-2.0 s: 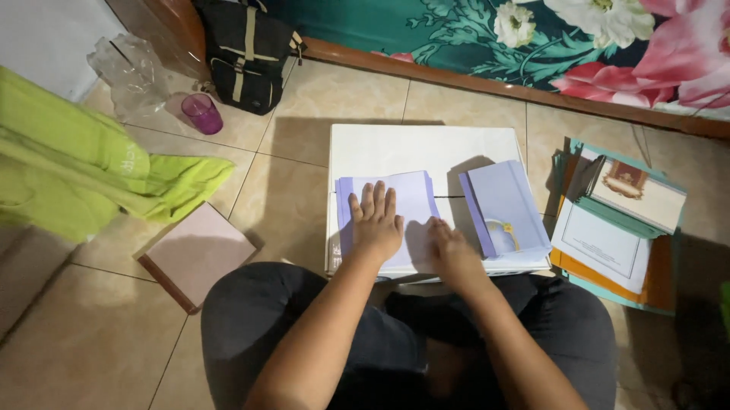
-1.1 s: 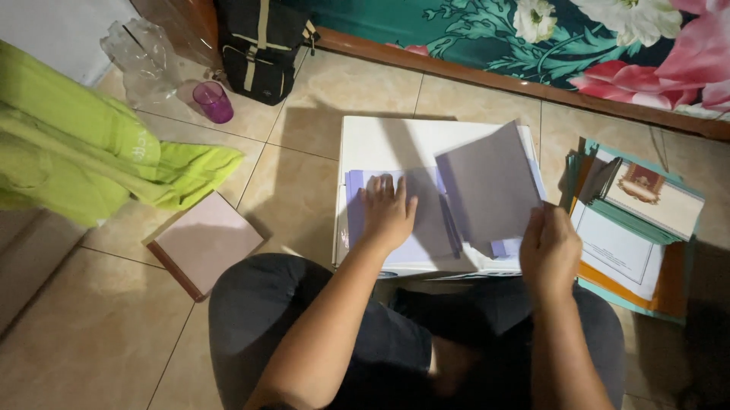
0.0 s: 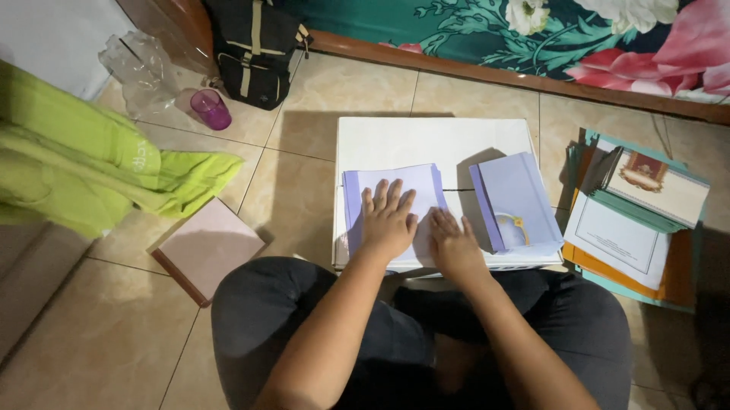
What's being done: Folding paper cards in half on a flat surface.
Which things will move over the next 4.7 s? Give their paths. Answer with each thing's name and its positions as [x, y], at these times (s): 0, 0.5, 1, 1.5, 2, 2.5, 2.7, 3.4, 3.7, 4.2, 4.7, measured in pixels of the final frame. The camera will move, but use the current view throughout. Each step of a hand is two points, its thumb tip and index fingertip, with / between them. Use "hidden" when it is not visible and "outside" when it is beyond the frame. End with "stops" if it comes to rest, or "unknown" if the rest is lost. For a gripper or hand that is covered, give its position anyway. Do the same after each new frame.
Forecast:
lavender folded card: [516, 203] [516, 203] [516, 203] [487, 185] [434, 193] [392, 216] [393, 214] [393, 214] [393, 214] [393, 214] hidden
lavender folded card: hidden hidden hidden hidden [514, 202] [514, 202] [514, 202] [514, 202] [512, 199] [452, 187] [394, 212]
left hand: [414, 215]/[411, 193] [414, 217]/[408, 193] [416, 217]/[407, 193] [428, 207]/[413, 198] [413, 182]/[388, 172] [400, 202]/[398, 183] [417, 224]/[416, 196] [400, 202]/[390, 179] [400, 203]/[390, 179] [412, 175]/[388, 167] [378, 202]/[376, 175]
right hand: [432, 239]/[429, 217] [439, 245]/[435, 221] [488, 225]/[532, 198] [530, 207]/[527, 197] [488, 210]/[490, 206] [445, 242]/[437, 225] [443, 238]/[437, 222] [491, 229]/[527, 199] [501, 220]/[514, 213] [530, 211]/[513, 213] [440, 229]/[444, 216]

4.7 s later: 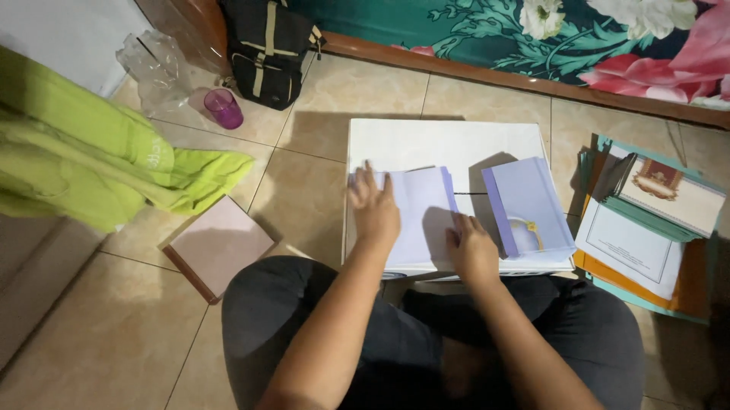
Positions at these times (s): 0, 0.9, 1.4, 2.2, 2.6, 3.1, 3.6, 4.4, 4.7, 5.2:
stack of opened lavender cards: [405, 219] [405, 219] [417, 216] [450, 187] [467, 208] [459, 213] [450, 201] [417, 219] stops
left hand: [388, 205]/[387, 178] [428, 246]/[419, 218] [387, 214]/[355, 194] [385, 202]/[365, 169] [403, 207]/[408, 184] [392, 209]/[388, 195] [401, 207]/[383, 187] [420, 227]/[411, 200] [419, 226]/[412, 202] [449, 235]/[456, 224]
right hand: [450, 234]/[455, 220] [441, 243]/[452, 227] [436, 244]/[455, 216] [473, 216]/[484, 191] [478, 222]/[504, 184] [484, 220]/[493, 201] [457, 227]/[461, 216] [446, 230]/[459, 203] [433, 242]/[438, 217] [506, 236]/[553, 208]

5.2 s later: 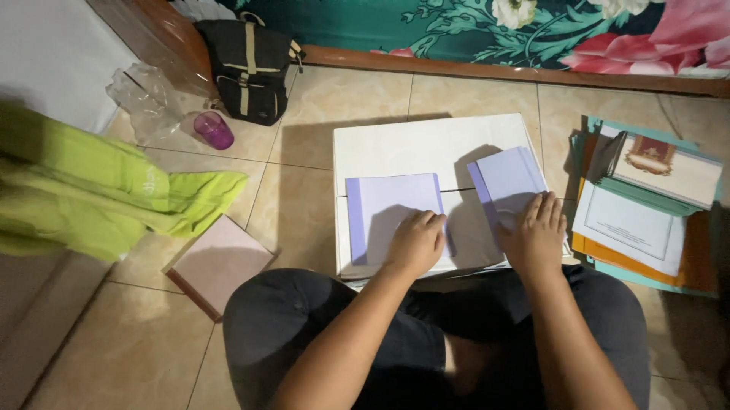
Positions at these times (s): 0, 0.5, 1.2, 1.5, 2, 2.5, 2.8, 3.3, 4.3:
lavender folded card: [511, 194] [496, 196] [395, 211] [393, 213] [391, 213] [391, 213] [391, 213] [391, 213] hidden
lavender folded card: hidden hidden [512, 198] [512, 198] [512, 198] [512, 198] [505, 195] [425, 189] [389, 214]
left hand: [438, 232]/[445, 220] [438, 217]/[443, 208] [367, 216]/[345, 186] [372, 222]/[355, 181] [416, 228]/[416, 204] [418, 227]/[413, 201] [418, 227]/[413, 202] [392, 197]/[362, 182] [417, 238]/[414, 211]
right hand: [495, 229]/[540, 197] [544, 198]/[537, 202] [439, 234]/[439, 219] [442, 233]/[443, 226] [442, 235]/[442, 229] [490, 225]/[537, 196] [521, 215]/[523, 203] [467, 216]/[474, 205] [435, 234]/[436, 218]

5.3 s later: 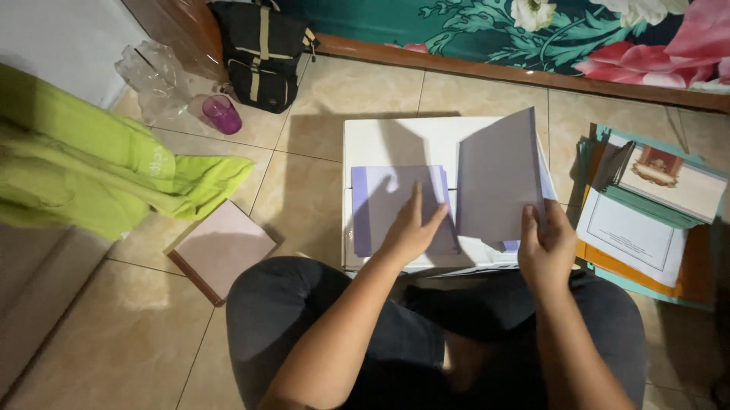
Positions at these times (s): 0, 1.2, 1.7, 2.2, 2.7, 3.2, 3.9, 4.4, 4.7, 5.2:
lavender folded card: [500, 179] [402, 212] [402, 212] [402, 212] [402, 212] hidden hidden hidden hidden hidden
lavender folded card: hidden [529, 202] [529, 202] [521, 198] [468, 181] [400, 212] [398, 211] [398, 211] [398, 211] hidden
lavender folded card: hidden hidden hidden hidden hidden [525, 202] [525, 202] [521, 197] [479, 179] [394, 210]
left hand: [447, 204]/[417, 185] [418, 213]/[423, 186] [414, 205]/[408, 182] [413, 205]/[408, 181] [445, 187]/[397, 173] [373, 198]/[364, 165] [412, 203]/[404, 181] [408, 203]/[405, 181] [421, 178]/[409, 173] [369, 204]/[352, 169]
right hand: [524, 210]/[528, 197] [443, 240]/[439, 224] [482, 226]/[480, 206] [517, 225]/[531, 216] [529, 210]/[523, 214] [441, 233]/[446, 218] [491, 221]/[502, 200] [535, 219]/[535, 206] [522, 215]/[517, 210] [444, 233]/[442, 226]

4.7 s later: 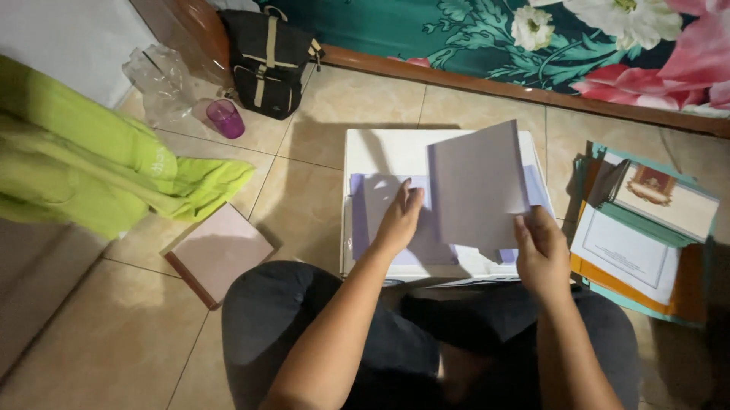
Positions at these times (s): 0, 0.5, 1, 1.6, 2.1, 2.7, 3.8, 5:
lavender folded card: [479, 188] [395, 217] [394, 220] [394, 220] [394, 220] hidden hidden hidden
lavender folded card: hidden [523, 211] [523, 211] [523, 211] [503, 199] [400, 211] [393, 219] hidden
lavender folded card: hidden hidden hidden hidden hidden [520, 211] [520, 211] [397, 218]
left hand: [422, 186]/[409, 181] [370, 210]/[354, 176] [419, 228]/[415, 203] [409, 209]/[400, 187] [416, 207]/[401, 190] [371, 201]/[347, 178] [409, 212]/[399, 189] [357, 209]/[346, 186]
right hand: [521, 224]/[516, 219] [444, 241]/[442, 234] [441, 244]/[437, 226] [497, 236]/[542, 210] [543, 217]/[538, 212] [451, 235]/[466, 208] [492, 234]/[538, 212] [439, 233]/[442, 219]

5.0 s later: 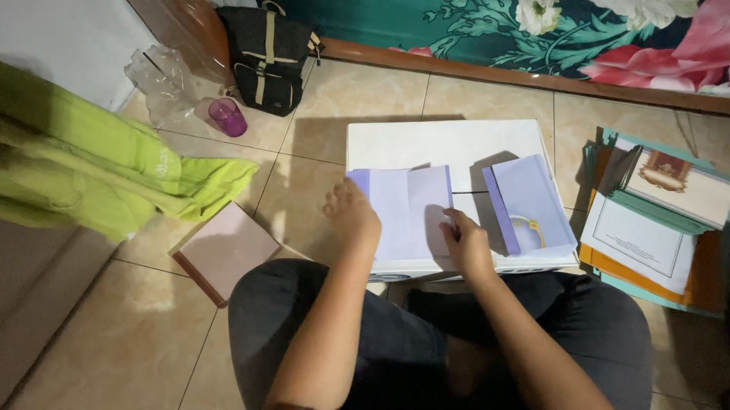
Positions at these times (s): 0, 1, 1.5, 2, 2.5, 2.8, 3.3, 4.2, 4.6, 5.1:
lavender folded card: [528, 205] [528, 205] [528, 205] [522, 205] [527, 203] [533, 203] [549, 204] [430, 198] [403, 218] [403, 218]
left hand: [360, 205]/[348, 181] [416, 213]/[409, 189] [416, 213]/[410, 190] [444, 222]/[452, 210] [509, 227]/[500, 212] [513, 225]/[502, 207] [530, 213]/[506, 203] [436, 217]/[435, 204] [422, 229]/[432, 208] [425, 221]/[417, 194]
right hand: [443, 229]/[446, 214] [509, 240]/[521, 200] [510, 231]/[535, 206] [516, 229]/[549, 207] [527, 232]/[560, 213] [531, 234]/[563, 216] [543, 224]/[588, 201] [474, 235]/[489, 215] [448, 239]/[452, 224] [458, 250]/[466, 228]

